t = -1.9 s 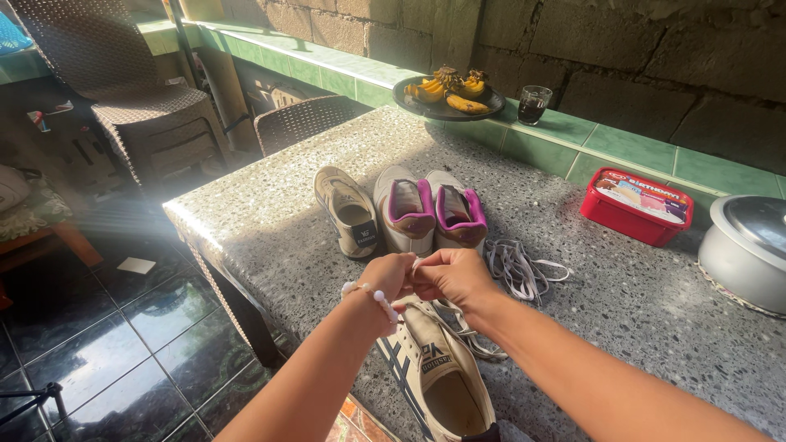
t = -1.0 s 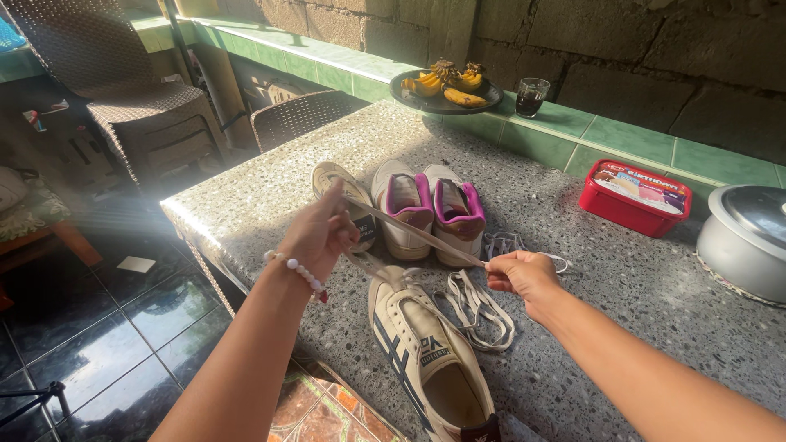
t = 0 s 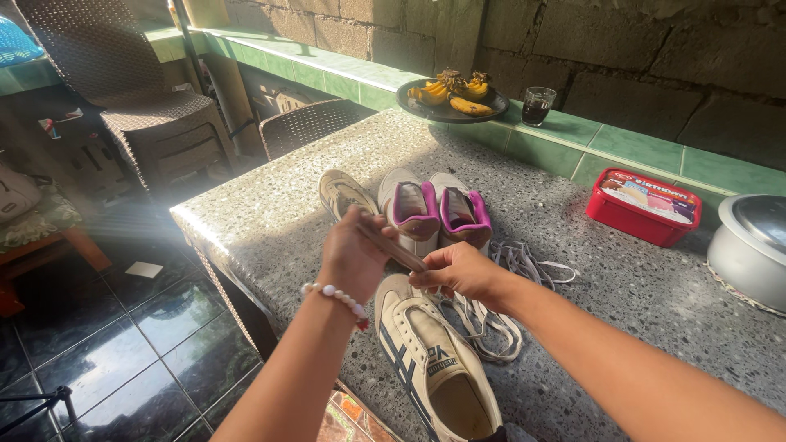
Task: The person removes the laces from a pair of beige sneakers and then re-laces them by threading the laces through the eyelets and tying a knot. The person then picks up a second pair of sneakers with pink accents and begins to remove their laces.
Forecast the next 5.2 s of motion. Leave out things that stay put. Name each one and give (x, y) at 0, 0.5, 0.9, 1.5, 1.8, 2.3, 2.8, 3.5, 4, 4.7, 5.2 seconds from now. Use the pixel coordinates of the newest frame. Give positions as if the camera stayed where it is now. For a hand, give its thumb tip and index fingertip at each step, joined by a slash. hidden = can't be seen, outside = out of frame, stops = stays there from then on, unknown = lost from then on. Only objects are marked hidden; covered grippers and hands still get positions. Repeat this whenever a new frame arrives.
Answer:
beige sneaker with dark stripes: (432, 365) (432, 365) (432, 365) (432, 362) (422, 350) (362, 284) (312, 262) (303, 258) stops
beige shoelace: (393, 249) (392, 266) (410, 287) (398, 276) (392, 282) (346, 241) (276, 228) (293, 233) (291, 235) (308, 257) (308, 257)
beige shoelace: (489, 328) (489, 328) (489, 328) (489, 328) (489, 328) (489, 328) (489, 328) (489, 328) (489, 328) (464, 317) (406, 255)
left hand: (350, 208)/(366, 220) (337, 262)/(343, 272) (409, 237)/(431, 250) (399, 286)/(400, 300) (417, 302)/(394, 294) (338, 274)/(318, 252) (283, 241)/(287, 247) (320, 250)/(321, 261) (324, 242)/(330, 256) (396, 272)/(403, 275) (397, 250)/(413, 266)
right hand: (411, 284)/(415, 284) (436, 282)/(439, 271) (415, 267)/(409, 269) (430, 323)/(443, 302) (433, 310)/(429, 299) (382, 255)/(382, 244) (353, 262)/(357, 250) (375, 271)/(377, 269) (446, 277)/(456, 281) (463, 315)/(464, 305) (411, 245)/(408, 245)

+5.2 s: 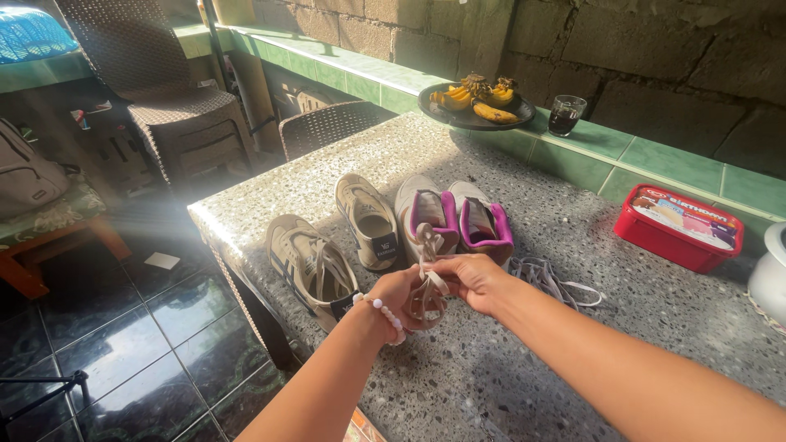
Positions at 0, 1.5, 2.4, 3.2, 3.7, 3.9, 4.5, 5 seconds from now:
beige shoelace: (426, 276) hidden (372, 215) stops
white sneaker with pink collar: (483, 223) (483, 223) (479, 214) (487, 298) (489, 293) (491, 295) (491, 303) (495, 304)
white shoelace: (548, 281) (548, 281) (548, 281) (548, 281) (548, 281) (552, 284) (542, 295) (472, 278)
left hand: (416, 269)/(433, 287) (382, 201)/(373, 211) (453, 237)/(455, 216) (482, 325)/(472, 303) (489, 321)/(479, 309) (490, 324)/(479, 311) (488, 321)/(476, 313) (463, 261)/(479, 229)
right hand: (431, 264)/(428, 263) (427, 245)/(425, 248) (473, 254)/(472, 239) (488, 295)/(488, 289) (541, 265)/(542, 270) (533, 303)/(534, 304) (543, 274)/(548, 264) (464, 256)/(462, 254)

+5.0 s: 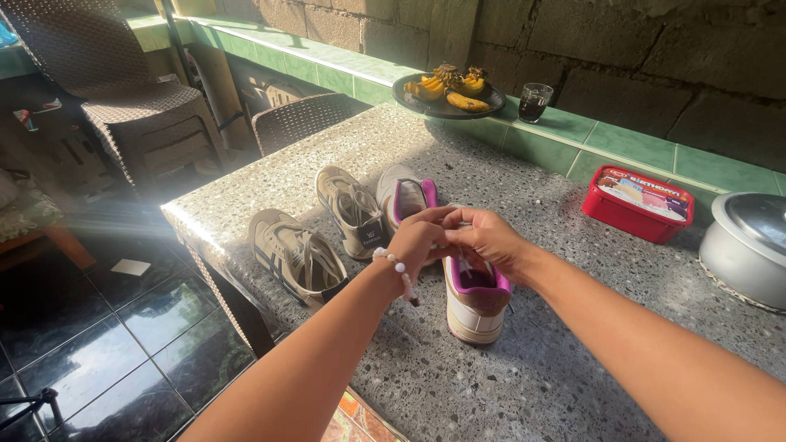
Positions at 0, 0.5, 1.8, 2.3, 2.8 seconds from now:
white sneaker with pink collar: (475, 286) (475, 286) (475, 286) (475, 286) (484, 267)
white shoelace: (454, 250) (457, 269) (504, 231) (497, 245) (544, 253)
left hand: (445, 238)/(459, 209) (446, 237)/(447, 257) (461, 232)/(460, 250) (461, 226)/(462, 230) (476, 262)/(471, 249)
right hand: (446, 233)/(444, 232) (452, 248)/(446, 242) (523, 200)/(515, 196) (493, 227)/(479, 232) (546, 201)/(540, 196)

